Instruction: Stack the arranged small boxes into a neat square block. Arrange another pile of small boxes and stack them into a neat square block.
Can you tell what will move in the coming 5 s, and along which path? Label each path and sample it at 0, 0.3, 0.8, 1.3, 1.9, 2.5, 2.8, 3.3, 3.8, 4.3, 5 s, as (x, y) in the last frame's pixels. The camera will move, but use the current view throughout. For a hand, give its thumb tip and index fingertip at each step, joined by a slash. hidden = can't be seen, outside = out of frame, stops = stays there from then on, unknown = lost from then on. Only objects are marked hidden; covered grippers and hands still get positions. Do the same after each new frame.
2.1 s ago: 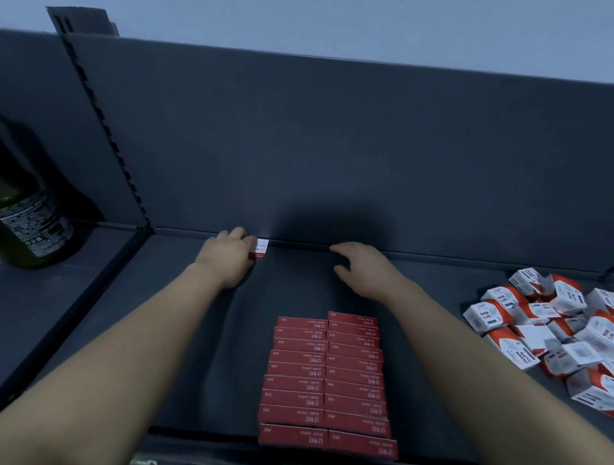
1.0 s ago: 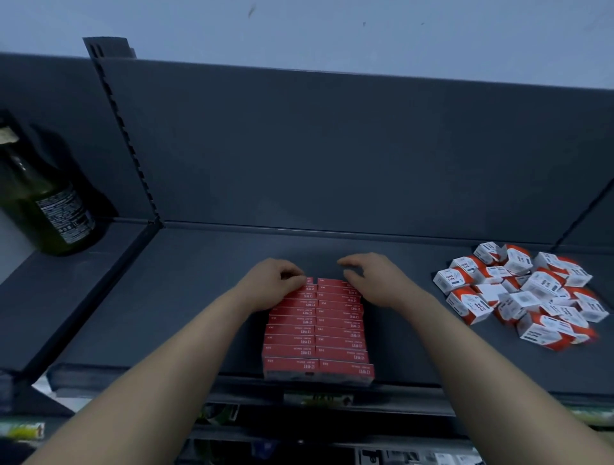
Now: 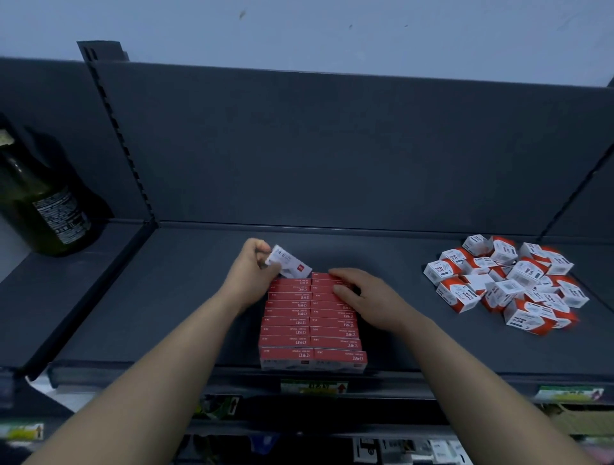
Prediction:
red staple box: (289, 263) (292, 273) (298, 273) (293, 274) (290, 277) (291, 275) (291, 276) (291, 273) (290, 271) (298, 271) (298, 271)
left hand: (278, 261)/(274, 250) (274, 268)/(287, 264) (287, 273)/(286, 260) (284, 275)/(275, 264) (301, 376)/(288, 284) (294, 307)/(272, 275) (294, 302)/(294, 289) (290, 363)/(286, 291) (294, 360)/(280, 284) (318, 297)/(303, 248) (480, 297)/(454, 281)
right hand: (334, 286)/(328, 268) (337, 286)/(331, 268) (334, 280)/(342, 262) (337, 282)/(352, 266) (322, 382)/(331, 290) (314, 337)/(338, 293) (306, 333)/(324, 292) (329, 366)/(332, 295) (327, 366)/(337, 288) (372, 312)/(382, 275) (537, 323)/(540, 309)

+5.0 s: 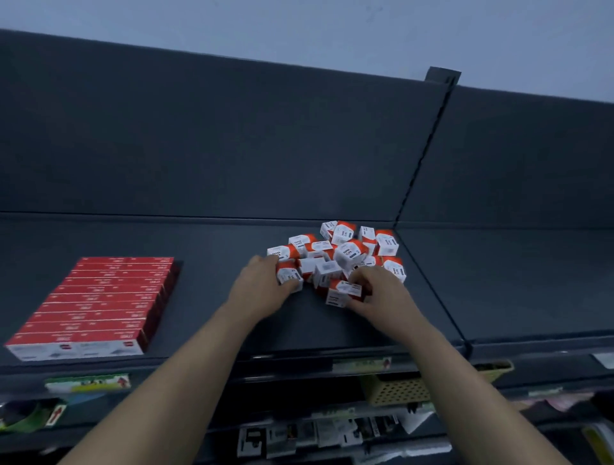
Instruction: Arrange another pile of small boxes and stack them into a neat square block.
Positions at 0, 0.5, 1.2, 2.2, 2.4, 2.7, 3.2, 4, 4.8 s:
orange and white paper clip box: (289, 275) (289, 274) (309, 300) (318, 300) (320, 301) (319, 299) (325, 300) (328, 304) (328, 310)
orange and white paper clip box: (343, 292) (338, 277) (354, 308) (339, 314) (360, 309) (335, 314) (329, 318) (331, 325) (330, 333)
orange and white paper clip box: hidden hidden (368, 275) (368, 275) (368, 275) (368, 275) (368, 275) (340, 286) (327, 296)
left hand: (298, 279)/(283, 264) (296, 289)/(292, 256) (304, 306)/(304, 272) (306, 304)/(311, 291) (307, 306)/(311, 291) (307, 304)/(312, 291) (326, 331)/(321, 293) (328, 324)/(312, 271) (311, 267)/(317, 250)
right hand: (342, 300)/(347, 287) (339, 280)/(343, 265) (347, 306)/(354, 288) (347, 322)/(341, 302) (360, 311)/(352, 283) (347, 317)/(347, 289) (346, 330)/(333, 300) (346, 296)/(336, 278) (352, 280)/(336, 268)

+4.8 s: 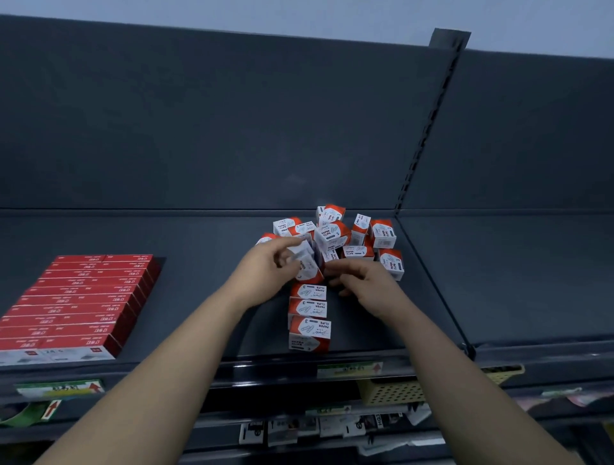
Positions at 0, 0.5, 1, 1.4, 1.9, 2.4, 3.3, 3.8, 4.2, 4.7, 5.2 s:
orange and white paper clip box: (305, 263) (313, 281) stops
orange and white paper clip box: (331, 235) (331, 235) (326, 237) (334, 248) (320, 267) (307, 269) stops
orange and white paper clip box: (329, 257) (329, 257) (329, 257) (329, 257) (329, 257) (309, 249) (297, 243) (310, 231) (313, 224) (306, 255) (309, 259)
orange and white paper clip box: (267, 240) (267, 240) (267, 240) (267, 240) (267, 240) (264, 240) (244, 239) stops
left hand: (297, 263)/(304, 244) (294, 277)/(299, 274) (303, 281)/(307, 277) (302, 281)/(307, 278) (304, 282)/(304, 275) (272, 249)/(270, 252) (296, 242)/(309, 232) (295, 233)/(293, 215) (301, 231)/(302, 220) (290, 258)/(292, 262) (298, 255)/(318, 267)
right hand: (343, 276)/(326, 263) (337, 280)/(320, 271) (334, 231)/(330, 211) (335, 249)/(340, 235) (324, 274)/(321, 260) (337, 256)/(315, 247) (307, 242)/(303, 232) (318, 229)/(321, 221) (316, 231)/(313, 214) (317, 251)/(304, 247) (315, 254)/(302, 253)

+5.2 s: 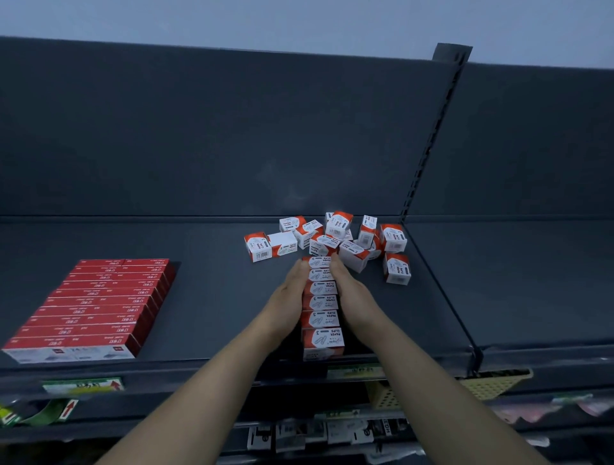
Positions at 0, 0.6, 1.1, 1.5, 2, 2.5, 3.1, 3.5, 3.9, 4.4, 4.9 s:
orange and white paper clip box: (320, 319) (320, 319) (320, 319) (320, 319) hidden hidden hidden (322, 336) (332, 335) (335, 319) (331, 319)
orange and white paper clip box: (320, 303) (320, 303) (320, 303) (320, 303) hidden hidden hidden (322, 317) (334, 316) (337, 302) (330, 303)
orange and white paper clip box: (320, 288) (321, 288) (321, 288) hidden hidden hidden hidden (323, 301) (334, 300) (334, 288) (330, 288)
orange and white paper clip box: (397, 268) (394, 270) (399, 272) (424, 269) (436, 292) (435, 298) (403, 322) (389, 331) (380, 331) (372, 332) (372, 334)
orange and white paper clip box: (353, 255) (353, 255) (368, 260) (407, 257) (415, 301) (409, 300) (401, 305) (383, 313) (374, 311) (368, 311) (369, 312)
left hand: (308, 259)/(328, 271) (308, 260)/(308, 243) (353, 255)/(361, 233) (393, 270)/(382, 255) (395, 308)/(398, 278) (400, 301)/(400, 281) (385, 303)/(396, 296) (329, 279)/(315, 250) (328, 284)/(314, 259) (330, 282)/(324, 262) (324, 250)/(316, 232)
right hand: (325, 258)/(311, 258) (378, 272)/(372, 252) (393, 283)/(398, 254) (419, 287)/(418, 254) (439, 290)/(432, 270) (443, 299)/(439, 285) (416, 333)/(404, 282) (390, 344)/(381, 308) (383, 349)/(372, 308) (383, 344)/(371, 310) (403, 261)/(403, 250)

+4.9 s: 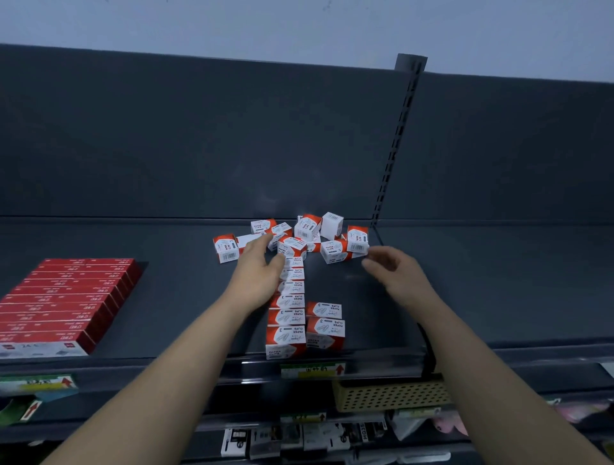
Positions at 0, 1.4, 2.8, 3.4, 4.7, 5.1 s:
orange and white paper clip box: (357, 240) (362, 284) (323, 297) stops
orange and white paper clip box: (334, 251) (339, 270) (321, 284) stops
orange and white paper clip box: (292, 246) hidden (294, 247) (297, 240) (320, 272) (319, 273)
orange and white paper clip box: (357, 253) (357, 253) (358, 244) (364, 243) (322, 262) (319, 261)
left hand: (283, 251)/(279, 233) (340, 272)/(338, 255) (281, 237)/(278, 224) (297, 241)/(299, 232) (294, 255)/(294, 244) (294, 259)/(292, 246)
right hand: (361, 262)/(364, 252) (367, 292)/(362, 277) (367, 249)/(369, 241) (364, 237)/(368, 235) (326, 279)/(312, 258) (324, 270)/(316, 251)

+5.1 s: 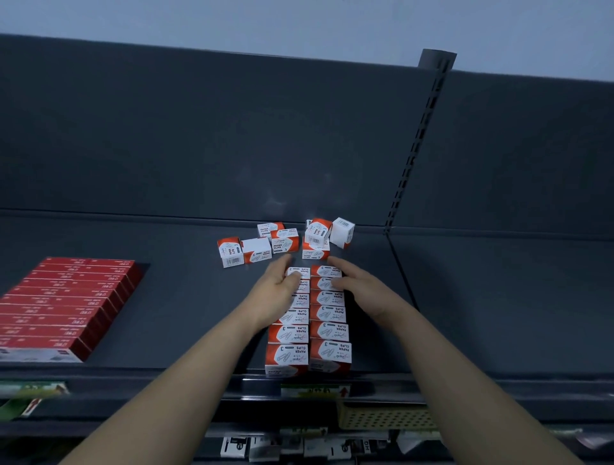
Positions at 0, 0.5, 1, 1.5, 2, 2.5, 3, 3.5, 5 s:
orange and white paper clip box: (318, 231) (319, 230) (311, 211) (292, 256) (288, 305) (297, 324) (292, 330) (291, 325) (291, 344)
orange and white paper clip box: (342, 232) (341, 232) (356, 229) (357, 259) (366, 286) (341, 326) (338, 331) (334, 328) (337, 344)
left hand: (300, 269)/(299, 254) (312, 226)/(298, 219) (318, 211)/(311, 210) (290, 263)/(284, 240) (276, 317)/(274, 291) (281, 344)/(283, 318) (288, 361)/(282, 316) (285, 371)/(288, 313) (246, 258)/(222, 243)
right hand: (331, 281)/(324, 260) (350, 232)/(355, 216) (360, 221)/(353, 221) (355, 276)/(353, 247) (360, 293)/(360, 275) (339, 348)/(349, 319) (335, 358)/(345, 324) (328, 359)/(336, 329) (315, 251)/(318, 237)

